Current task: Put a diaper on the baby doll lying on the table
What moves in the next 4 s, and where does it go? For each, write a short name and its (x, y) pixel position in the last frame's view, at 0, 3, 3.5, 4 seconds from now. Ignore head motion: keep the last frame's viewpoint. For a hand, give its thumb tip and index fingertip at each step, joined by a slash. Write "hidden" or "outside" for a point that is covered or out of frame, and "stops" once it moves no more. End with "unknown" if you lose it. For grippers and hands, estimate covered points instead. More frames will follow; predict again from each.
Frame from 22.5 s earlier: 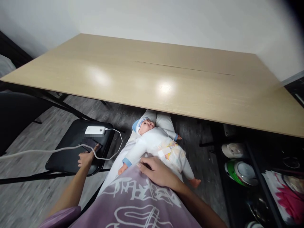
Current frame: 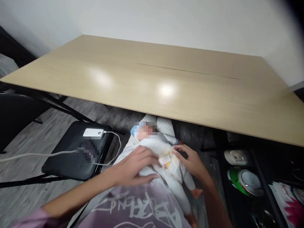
baby doll in white outfit: (156, 154) (157, 147) (158, 153) (166, 155)
white diaper with yellow print: (172, 163) (166, 122) (166, 122) hidden
left hand: (142, 166)/(143, 161) (190, 172)/(193, 165) (152, 162)/(150, 160) (141, 146)/(140, 127)
right hand: (175, 151)/(173, 149) (176, 138)/(180, 127) (163, 134)/(157, 130) (191, 133)/(181, 123)

